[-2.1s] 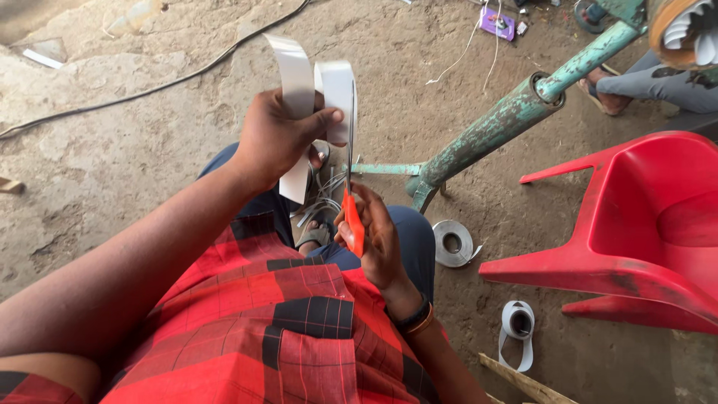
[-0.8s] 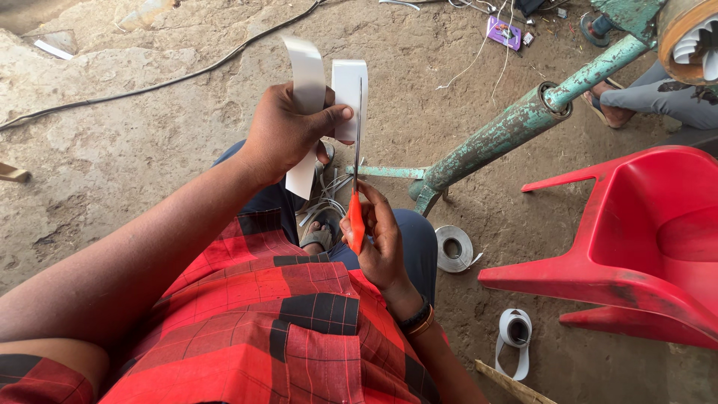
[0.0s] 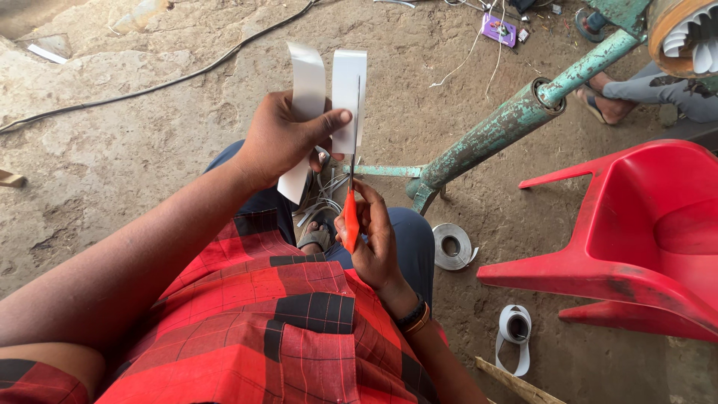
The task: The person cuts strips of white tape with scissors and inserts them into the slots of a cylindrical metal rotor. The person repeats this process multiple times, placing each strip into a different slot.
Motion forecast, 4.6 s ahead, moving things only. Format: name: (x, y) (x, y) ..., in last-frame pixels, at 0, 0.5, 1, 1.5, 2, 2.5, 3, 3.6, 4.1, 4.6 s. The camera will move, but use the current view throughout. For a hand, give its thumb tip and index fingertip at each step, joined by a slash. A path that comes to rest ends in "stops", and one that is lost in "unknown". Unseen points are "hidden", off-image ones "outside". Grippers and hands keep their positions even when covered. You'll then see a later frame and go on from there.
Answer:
white tape strip: (348, 103) (348, 111) (355, 115) (349, 114) (354, 120) (357, 115) (361, 119) (364, 121) (364, 115) (366, 114)
white tape strip: (306, 114) (309, 114) (318, 121) (311, 105) (316, 113) (321, 119) (321, 112) (323, 120) (326, 106) (327, 114)
left hand: (345, 116)/(337, 123) (345, 117)/(339, 122) (351, 130)/(343, 135) (349, 109)/(341, 115) (353, 119)/(345, 126) (356, 129)/(350, 134) (358, 119)/(350, 125) (359, 127)/(351, 131) (361, 113)/(354, 120) (363, 122)/(353, 130)

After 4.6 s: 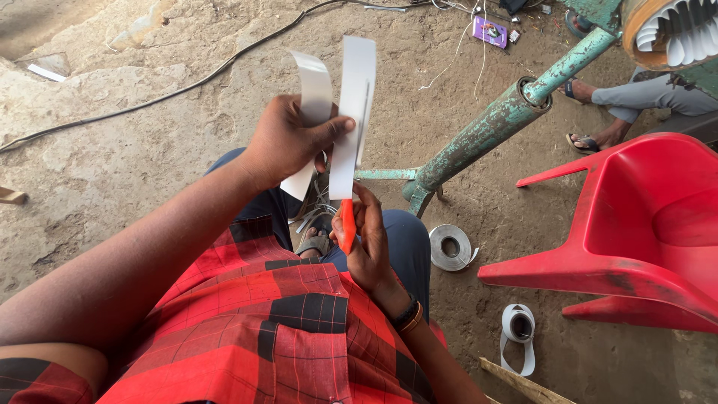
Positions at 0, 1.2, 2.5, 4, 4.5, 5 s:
orange-handled scissors: (347, 205) (347, 211) (348, 222) (351, 234) stops
white tape strip: (352, 117) (351, 125) (352, 136) (356, 159) (356, 165) (357, 170)
white tape strip: (314, 118) (313, 116) (313, 113) (324, 130) (327, 136) (329, 139)
left hand: (349, 124)/(341, 133) (350, 118)/(343, 128) (350, 118)/(343, 125) (358, 134)/(350, 141) (361, 141)/(349, 152) (362, 148)/(351, 157)

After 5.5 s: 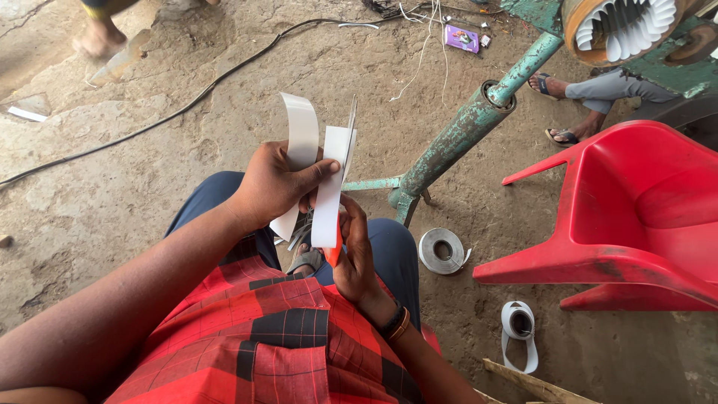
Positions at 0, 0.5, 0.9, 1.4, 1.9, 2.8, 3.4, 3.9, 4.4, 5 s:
orange-handled scissors: (335, 247) (339, 228) (338, 222) (338, 219) (338, 215) (345, 196) (313, 236) (305, 245) (309, 237) (313, 237)
white tape strip: (331, 185) (329, 191) (327, 190) (326, 189) (325, 187) (327, 189) (306, 202) (318, 225) (326, 221) (336, 221)
white tape strip: (301, 159) (300, 166) (297, 165) (297, 165) (296, 162) (295, 174) (279, 183) (295, 197) stops
left hand: (334, 167)/(323, 179) (334, 173)/(325, 186) (331, 172)/(321, 186) (331, 169)/(323, 182) (330, 166)/(322, 180) (328, 177)/(323, 185) (308, 185)/(302, 194) (323, 209)/(313, 217) (322, 203)/(316, 210) (324, 204)/(321, 211)
right hand: (329, 237)/(341, 194) (335, 237)/(339, 192) (330, 235)/(339, 193) (330, 235)/(339, 192) (332, 234)/(340, 189) (329, 221)/(354, 181) (319, 244)/(310, 213) (324, 226)/(318, 223) (330, 223)/(327, 218) (326, 220)/(332, 206)

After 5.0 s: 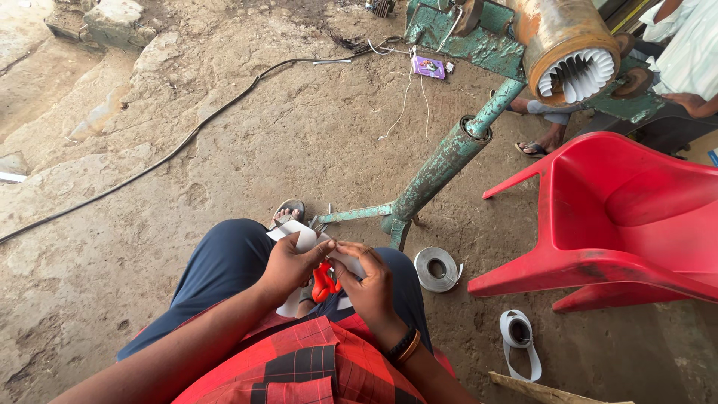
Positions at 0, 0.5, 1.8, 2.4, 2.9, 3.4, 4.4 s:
orange-handled scissors: (322, 278) (325, 279) (315, 281) (308, 273) stops
white tape strip: (343, 260) (346, 265) (579, 127) (563, 99) (556, 91) (573, 88) (608, 83)
left hand: (329, 245)/(326, 251) (333, 247)/(324, 253) (321, 242)/(315, 251) (320, 240)/(305, 254) stops
right hand: (334, 261)/(339, 248) (338, 264)/(334, 255) (570, 128)/(593, 117) (559, 99)/(562, 99) (567, 98)/(567, 92) (574, 95)/(576, 91) (583, 114)/(584, 97)

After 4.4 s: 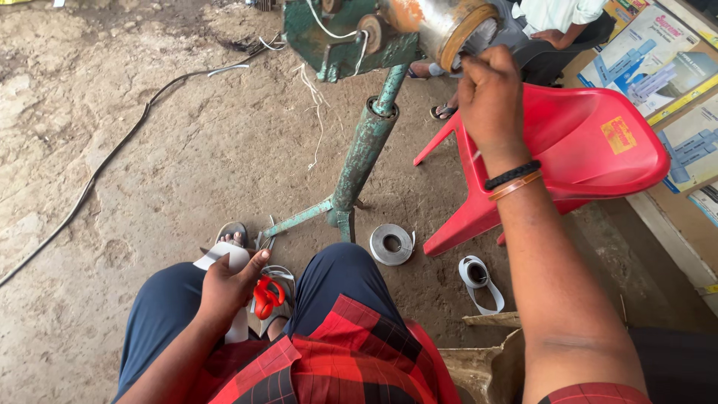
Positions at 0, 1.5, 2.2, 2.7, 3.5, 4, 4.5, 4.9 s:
white tape strip: (477, 43) (450, 73) (452, 86) (455, 85) (451, 77) (454, 68) (462, 65) (458, 63)
left hand: (266, 255)/(257, 271) (260, 255)/(253, 273) (257, 254)/(254, 268) (263, 248)/(256, 266) (256, 253)/(252, 270) stops
right hand: (466, 74)/(462, 59) (442, 86)/(453, 78) (443, 74)/(450, 69) (447, 74)/(449, 71) (445, 90)/(456, 83) (453, 83)/(459, 74) stops

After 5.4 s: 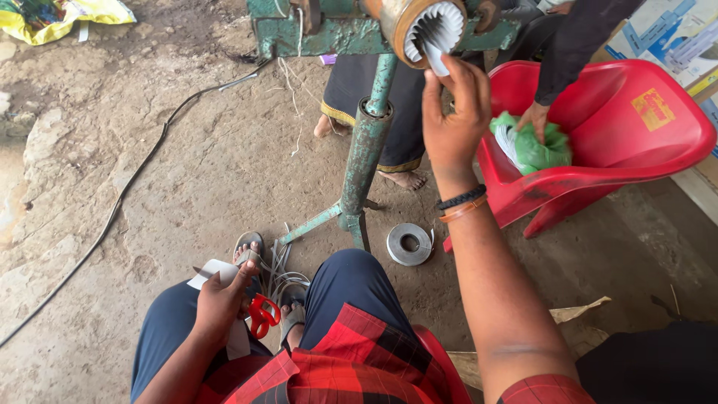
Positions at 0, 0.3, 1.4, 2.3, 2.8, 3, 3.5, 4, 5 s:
orange-handled scissors: (257, 311) (256, 311) (258, 310) (258, 311) (258, 312) (258, 312) (262, 310) (272, 303) (267, 292)
white tape strip: (223, 274) (223, 273) (223, 273) (224, 274) (226, 274) (224, 275) (230, 271) (236, 275) (212, 300)
left hand: (250, 266)/(256, 277) (252, 266)/(255, 278) (252, 265)/(256, 277) (253, 266)/(255, 278) (253, 266)/(257, 278) (252, 266)/(256, 278) (253, 270)/(261, 275) (260, 271)/(281, 258) (198, 254)/(219, 239)
right hand: (433, 75)/(443, 57) (432, 73)/(433, 61) (443, 69)/(446, 50) (438, 67)/(447, 51) (436, 66)/(445, 52) (434, 65)/(444, 51) (432, 74)/(445, 55) (417, 127)/(422, 106) (273, 320)/(272, 273)

